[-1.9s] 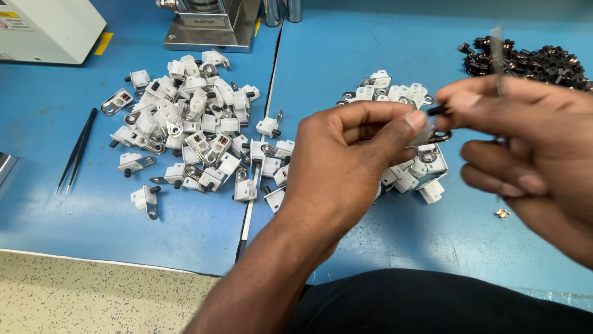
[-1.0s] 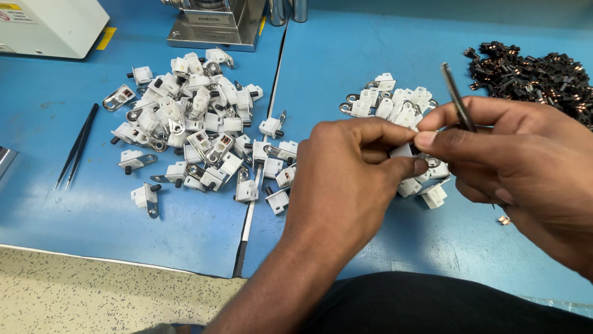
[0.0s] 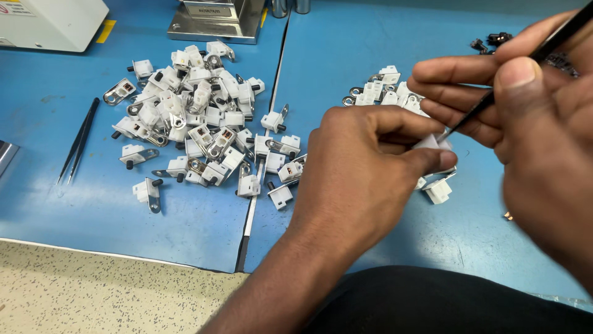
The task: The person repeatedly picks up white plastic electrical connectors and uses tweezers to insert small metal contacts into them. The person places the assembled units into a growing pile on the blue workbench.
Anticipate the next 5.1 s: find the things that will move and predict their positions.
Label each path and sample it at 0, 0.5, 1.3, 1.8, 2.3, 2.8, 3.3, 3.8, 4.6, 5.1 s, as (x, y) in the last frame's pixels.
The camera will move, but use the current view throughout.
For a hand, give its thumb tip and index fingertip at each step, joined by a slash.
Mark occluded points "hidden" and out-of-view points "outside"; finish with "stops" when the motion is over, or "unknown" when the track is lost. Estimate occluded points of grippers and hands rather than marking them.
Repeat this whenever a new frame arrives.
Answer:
black tweezers: (514, 78) (558, 91) (546, 83) (510, 136) (529, 78) (513, 92) (536, 107) (545, 114) (526, 121) (509, 121)
white plastic connector: (432, 146) (299, 140) hidden hidden hidden hidden hidden hidden hidden hidden
white plastic connector: hidden (345, 135) (358, 107) (409, 123) (429, 135) (429, 138) (332, 118) (319, 113) (302, 106) (302, 106)
white plastic connector: hidden hidden hidden hidden hidden hidden hidden hidden (387, 136) (431, 155)
black plunger with copper contact: hidden hidden (489, 104) (425, 107) (446, 129) hidden hidden hidden hidden hidden
black plunger with copper contact: hidden hidden hidden hidden hidden hidden hidden hidden (484, 131) (440, 141)
left hand: (452, 156)/(442, 139) (317, 142)/(314, 138) (366, 117)/(363, 104) (420, 129)/(416, 129) (442, 152)/(428, 141) (446, 152)/(431, 140) (350, 118)/(349, 105) (337, 162)/(340, 132) (391, 147)/(392, 126) (458, 170)/(437, 144)
right hand: (512, 62)/(477, 56) (520, 98)/(522, 95) (494, 94)/(487, 99) (434, 115)/(444, 113) (580, 48)/(502, 51) (560, 70)/(492, 67) (549, 81)/(538, 89) (518, 124)/(522, 125) (498, 136)/(500, 132) (474, 129)/(449, 137)

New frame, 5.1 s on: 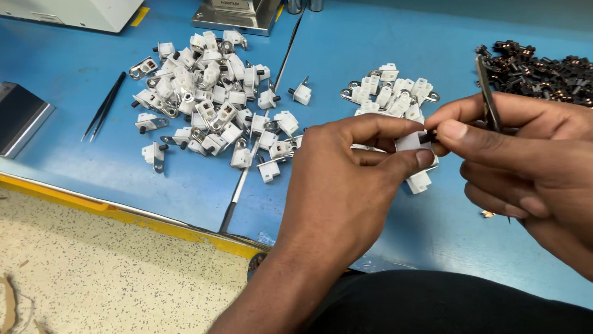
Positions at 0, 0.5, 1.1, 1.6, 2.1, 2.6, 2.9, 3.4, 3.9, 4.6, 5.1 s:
black tweezers: (493, 121) (433, 129) (440, 75) (478, 115) (559, 211) (557, 203) (554, 172) (584, 208) (584, 213) (585, 220) (498, 129)
white plastic connector: (410, 144) (379, 153) (392, 139) (334, 113) hidden hidden hidden hidden hidden hidden hidden
black plunger with copper contact: (427, 136) (395, 149) (397, 133) hidden hidden hidden hidden hidden hidden hidden hidden
black plunger with copper contact: hidden hidden hidden hidden hidden hidden hidden hidden hidden (440, 177) (429, 144)
left hand: (431, 158)/(419, 136) (395, 161)/(390, 143) (401, 147)/(398, 135) (344, 117)/(331, 110) (334, 142)/(325, 126) (376, 182)/(359, 141) (363, 192)/(351, 163) (448, 186)/(441, 158) (576, 245)/(562, 221) (458, 197)/(440, 184) (444, 158)/(434, 159)
right hand: (458, 126)/(437, 134) (418, 149)/(412, 148) (457, 20)/(415, 45) (487, 89)/(458, 97) (510, 222)/(519, 215) (490, 211)/(503, 203) (490, 182)/(499, 181) (527, 199)/(534, 209) outside/(592, 264) (520, 221)/(540, 225) (468, 134)/(445, 146)

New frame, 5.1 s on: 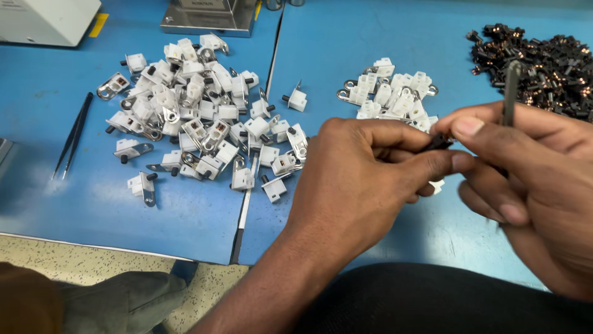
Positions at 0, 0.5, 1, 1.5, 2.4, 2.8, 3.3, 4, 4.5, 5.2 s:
black tweezers: (507, 121) (491, 176) (543, 173) (557, 124) (505, 92) (499, 104) (538, 128) (546, 131) (468, 162) (455, 152)
white plastic connector: hidden hidden hidden (381, 121) (416, 128) (426, 153) (369, 135) hidden hidden hidden
white plastic connector: hidden hidden hidden hidden hidden hidden hidden (369, 164) (370, 178) (379, 182)
black plunger with copper contact: (438, 142) (420, 185) (453, 159) (484, 136) (424, 122) (433, 149) hidden hidden hidden hidden
black plunger with copper contact: hidden hidden hidden hidden hidden hidden hidden (483, 131) (407, 171) (399, 172)
left hand: (465, 161)/(448, 159) (448, 213)/(429, 213) (343, 158)/(355, 137) (378, 128)/(379, 127) (441, 134)/(425, 121) (452, 158)/(441, 146) (394, 138)/(383, 120) (388, 179)/(370, 152) (388, 197)/(361, 173) (391, 196)/(378, 180)
right hand: (476, 128)/(451, 140) (448, 182)/(435, 167) (488, 172)/(501, 165) (496, 121)/(486, 142) (560, 54)/(508, 49) outside/(444, 31) (544, 82)/(502, 102) (494, 140)/(500, 141) (421, 182)/(436, 173) (408, 185)/(416, 166)

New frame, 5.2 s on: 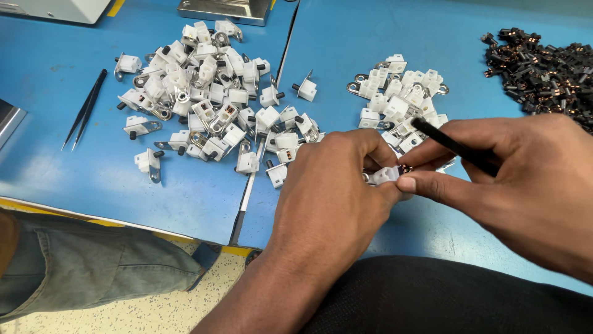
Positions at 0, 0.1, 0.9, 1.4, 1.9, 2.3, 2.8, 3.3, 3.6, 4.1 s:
black tweezers: (463, 151) (466, 149) (528, 100) (517, 69) (494, 131) (554, 70) (532, 98) (547, 88) (519, 93) (522, 98)
white plastic connector: (385, 175) (385, 173) (426, 161) (274, 114) hidden hidden hidden hidden hidden hidden
white plastic connector: hidden hidden hidden hidden (378, 123) (416, 120) (428, 124) (441, 136) (440, 146) (401, 143)
black plunger with copper contact: hidden hidden hidden hidden (461, 133) (469, 88) (436, 115) (442, 128) (443, 139) hidden
left hand: (396, 190)/(383, 174) (407, 185)/(391, 170) (448, 173)/(437, 145) (286, 129)/(279, 100) (360, 129)/(363, 111) (438, 143)/(412, 119) (449, 136)/(421, 92) (456, 150)/(422, 106) (459, 158)/(424, 104) (409, 158)/(390, 120)
right hand: (413, 182)/(423, 165) (412, 177)/(421, 161) (475, 104)/(430, 108) (504, 85)/(502, 71) (470, 141)/(474, 131) (493, 89)/(479, 78) (467, 110)/(465, 98) (592, 21)/(531, 21) (566, 21)/(491, 25) (522, 77)/(500, 76)

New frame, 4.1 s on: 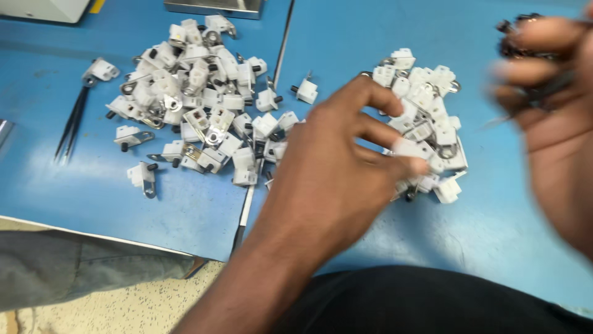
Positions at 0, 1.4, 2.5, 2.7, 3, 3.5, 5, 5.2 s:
black tweezers: (542, 95) (565, 105) (523, 103) (555, 99) (533, 108) (561, 58) (532, 106) (578, 87)
white plastic connector: hidden (420, 146) (425, 152) (428, 153) (434, 155) (334, 110) hidden hidden
black plunger with copper contact: hidden (438, 124) (441, 147) (441, 149) hidden hidden hidden hidden
left hand: (418, 168)/(397, 125) (449, 161)/(422, 148) (456, 173)/(437, 155) (452, 172)/(435, 155) (464, 173)/(451, 162) (350, 119)/(351, 100) (444, 150)/(427, 135) (448, 147)/(426, 131)
right hand: (542, 71)/(518, 69) (468, 122)/(476, 111) (466, 127)/(459, 118) (591, 50)/(567, 36) (576, 51)/(498, 58) (537, 66)/(526, 59) (468, 125)/(453, 116) (524, 95)/(502, 87)

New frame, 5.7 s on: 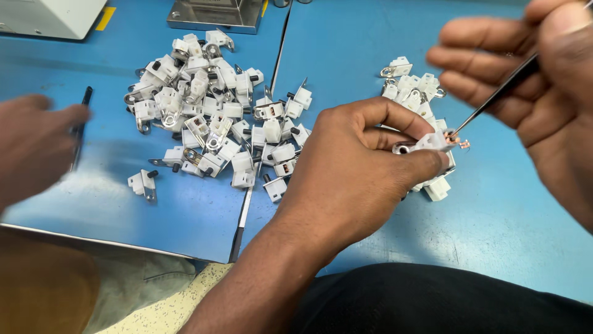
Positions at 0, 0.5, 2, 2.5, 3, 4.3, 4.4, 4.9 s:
black tweezers: (514, 81) (517, 90) hidden hidden (499, 125) (378, 164) (387, 171) hidden
white plastic connector: (431, 143) (444, 141) hidden hidden hidden hidden hidden hidden
white plastic connector: hidden hidden (398, 117) (430, 136) (408, 129) (341, 193) (359, 193) (268, 115)
black plunger with copper contact: hidden hidden (491, 140) (480, 92) (418, 118) hidden hidden hidden
left hand: (447, 162)/(426, 146) (447, 161)/(428, 148) (404, 131)/(398, 105) (440, 115)/(430, 137) (420, 142)/(408, 139) (361, 217)/(352, 184) (365, 221)/(354, 188) (283, 115)/(268, 106)
right hand: (569, 18)/(508, 29) (569, 9)/(495, 22) (503, 131)/(507, 134) (510, 71)/(499, 79) (433, 124)/(437, 124) (354, 181)/(361, 156) (394, 149)/(376, 142) (489, 13)/(493, 9)

